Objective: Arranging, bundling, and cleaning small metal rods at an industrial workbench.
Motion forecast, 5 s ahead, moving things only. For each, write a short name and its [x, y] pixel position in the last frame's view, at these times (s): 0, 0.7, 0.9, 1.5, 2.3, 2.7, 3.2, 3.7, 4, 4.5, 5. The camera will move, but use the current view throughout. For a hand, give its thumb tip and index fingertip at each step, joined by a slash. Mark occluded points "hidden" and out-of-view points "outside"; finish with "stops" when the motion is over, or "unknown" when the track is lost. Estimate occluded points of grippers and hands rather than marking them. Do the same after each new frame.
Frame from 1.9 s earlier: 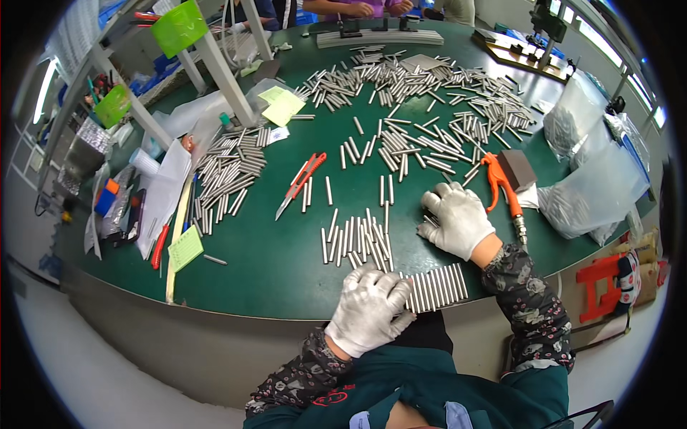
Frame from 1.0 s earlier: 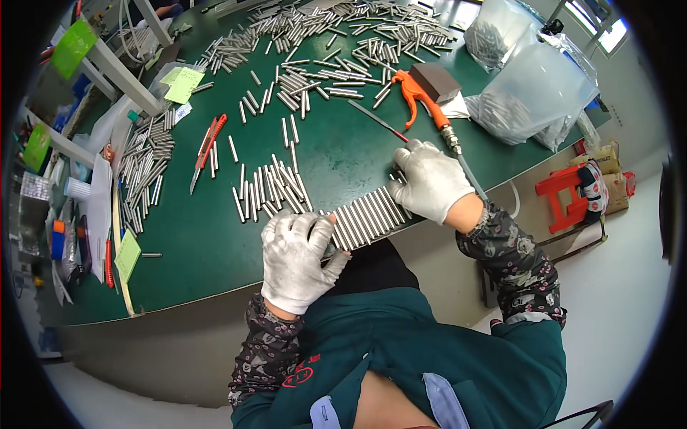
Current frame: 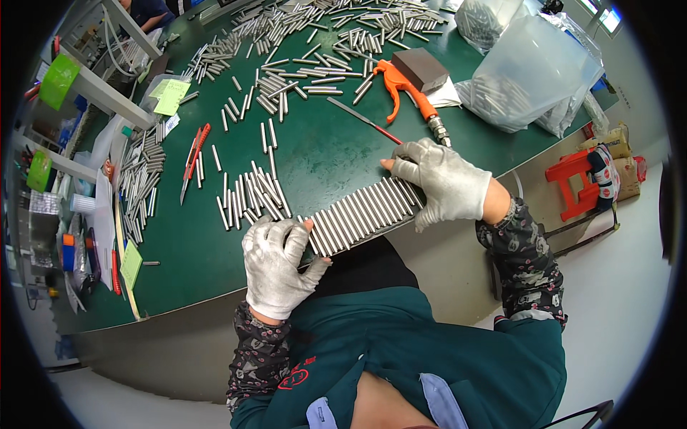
loose cluster of metal rods: [253, 197] [253, 197] [253, 197] [246, 195] [239, 179] [236, 176] [235, 176] [231, 174] [234, 166] stops
left hand: [327, 260]/[306, 224] [334, 262]/[306, 227] [293, 245]/[277, 223] [297, 234]/[300, 206] [257, 206]/[247, 155] [253, 208]/[236, 156] [259, 202]/[233, 166] [255, 188]/[230, 190] [247, 191]/[232, 185] [234, 188]/[230, 188] [230, 186]/[229, 183]
right hand: [417, 223]/[384, 165] [417, 219]/[386, 174] [416, 223]/[394, 165] [411, 210]/[404, 174] [414, 203]/[410, 170] [414, 200]/[409, 167] [410, 206]/[409, 172] [410, 205]/[409, 169] [416, 201]/[410, 171] stops

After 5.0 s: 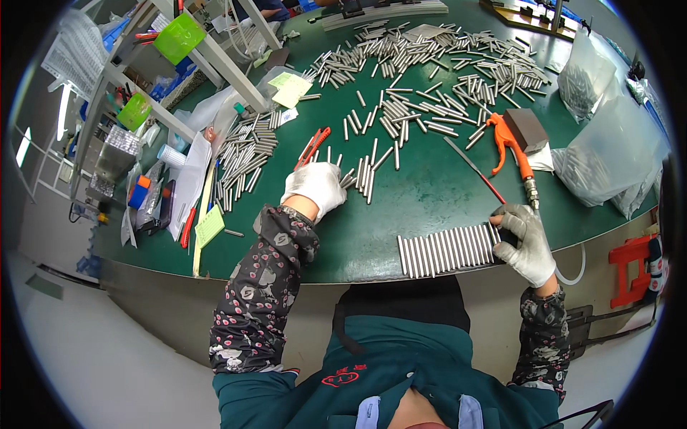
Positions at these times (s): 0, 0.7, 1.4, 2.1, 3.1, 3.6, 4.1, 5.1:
small bunch of metal rods: [346, 179] [360, 200] [379, 253] [387, 260] [378, 259] stops
small bunch of metal rods: hidden hidden hidden hidden [367, 184] [359, 173] [363, 188] [358, 172]
left hand: [335, 190]/[332, 187] [354, 210]/[353, 201] [373, 279]/[388, 224] [378, 250]/[377, 214] [372, 196]/[354, 196] [361, 177]/[354, 176] [366, 202]/[349, 200] [360, 182]/[347, 176]

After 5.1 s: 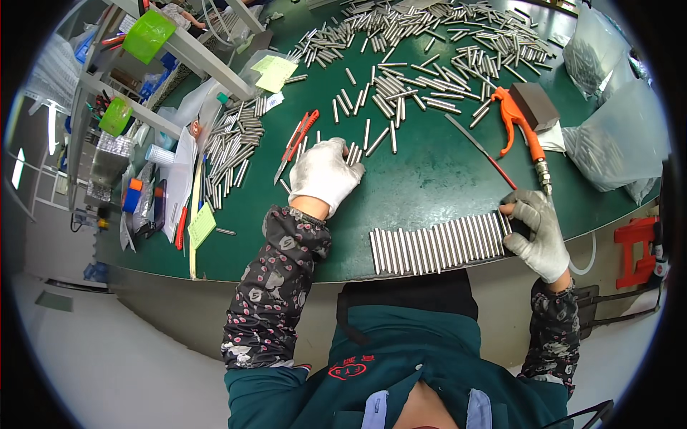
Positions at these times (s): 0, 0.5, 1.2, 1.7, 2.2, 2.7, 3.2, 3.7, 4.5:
orange air blow gun: [516, 117] [516, 117] [516, 117] [516, 117] [516, 117] [516, 117] [516, 117] [516, 117] [483, 199]
row of aligned metal rods: [440, 245] [440, 245] [440, 245] [434, 244] [436, 244] [423, 247] [422, 247] [433, 243] [420, 264]
small bunch of metal rods: [353, 156] [361, 186] [359, 253] [365, 250] hidden hidden hidden hidden hidden
left hand: [357, 166]/[342, 160] [348, 193]/[343, 184] [342, 259]/[360, 236] [365, 282]/[367, 223] [361, 284]/[371, 224] [383, 297]/[391, 230] [384, 282]/[378, 217] [386, 275]/[381, 217] [373, 262]/[354, 222]
right hand: [509, 244]/[508, 211] [510, 242]/[508, 209] [513, 237]/[509, 206] [512, 240]/[511, 205] [486, 273]/[490, 203] [446, 278]/[460, 215] [448, 272]/[474, 208] [505, 204]/[523, 168] [507, 266]/[515, 235]

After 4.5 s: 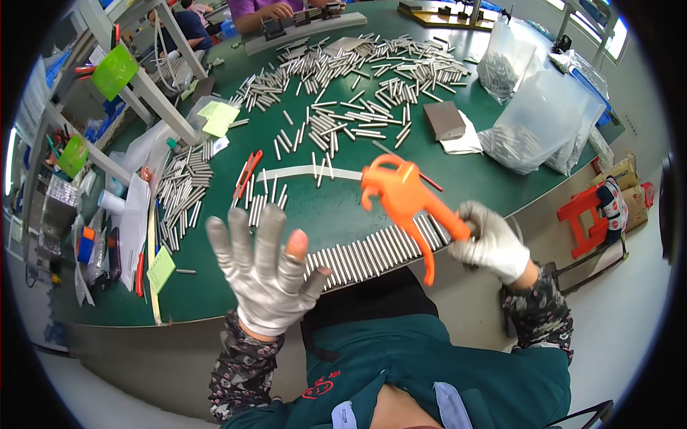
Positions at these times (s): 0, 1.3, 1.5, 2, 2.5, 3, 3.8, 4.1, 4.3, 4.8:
orange air blow gun: [413, 199] [477, 312] [479, 316] [465, 314] [475, 316] [479, 316] [466, 324] [451, 326] [448, 328] [442, 330]
row of aligned metal rods: [370, 254] [394, 248] [398, 258] [388, 256] [393, 254] [395, 255] [390, 252] [386, 250] stops
left hand: [330, 266]/[311, 224] [395, 285]/[433, 218] [401, 286]/[435, 224] [399, 281]/[431, 221] [399, 280]/[431, 224] [399, 280]/[427, 226] [388, 282]/[425, 216] [355, 305]/[391, 238] stops
right hand: [448, 249]/[449, 224] [465, 329]/[468, 323] [464, 331]/[466, 324] [455, 334]/[455, 328] [461, 330]/[464, 325] [460, 330]/[465, 324] [448, 339]/[450, 328] [439, 340]/[441, 330] stops

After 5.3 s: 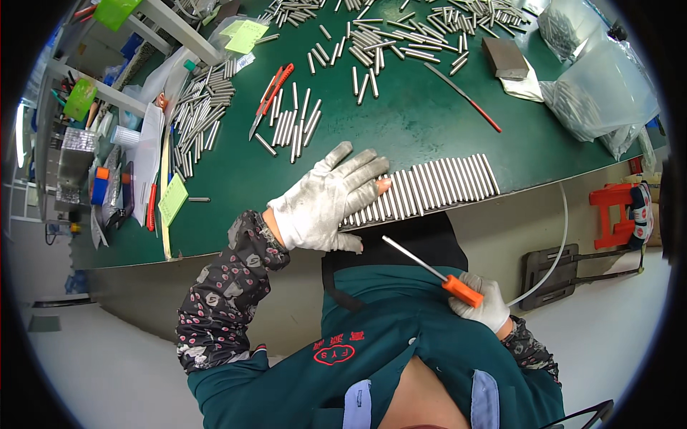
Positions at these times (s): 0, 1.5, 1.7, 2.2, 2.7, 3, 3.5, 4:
left hand: [358, 253]/[388, 180] [346, 245]/[337, 159] [357, 249]/[348, 158] [363, 247]/[364, 161] [375, 246]/[387, 157] [387, 241]/[392, 151] [400, 227]/[395, 157] [406, 229]/[408, 148]

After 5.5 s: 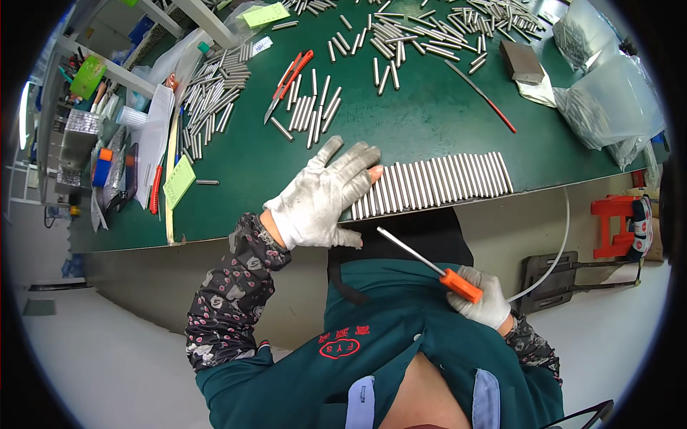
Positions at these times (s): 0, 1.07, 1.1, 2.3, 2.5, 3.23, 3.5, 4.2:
orange air blow gun: [462, 285] [479, 286] [479, 286] [529, 254] [546, 231] [518, 77] [514, 83] [529, 84]
row of aligned metal rods: [426, 183] [441, 181] [441, 181] [447, 189] [449, 181] [438, 186] [449, 188] [434, 185]
left hand: [353, 248]/[382, 168] [402, 232]/[413, 156] [401, 232]/[413, 156] [435, 234]/[460, 171] [438, 229]/[464, 166] [436, 236]/[462, 174] [432, 237]/[463, 169] [363, 237]/[342, 169]
right hand: [450, 299]/[452, 287] [467, 293]/[471, 286] [468, 293]/[472, 285] [509, 267]/[509, 253] [526, 241]/[527, 230] [525, 98]/[531, 79] [515, 97]/[526, 83] [502, 192]/[509, 143]

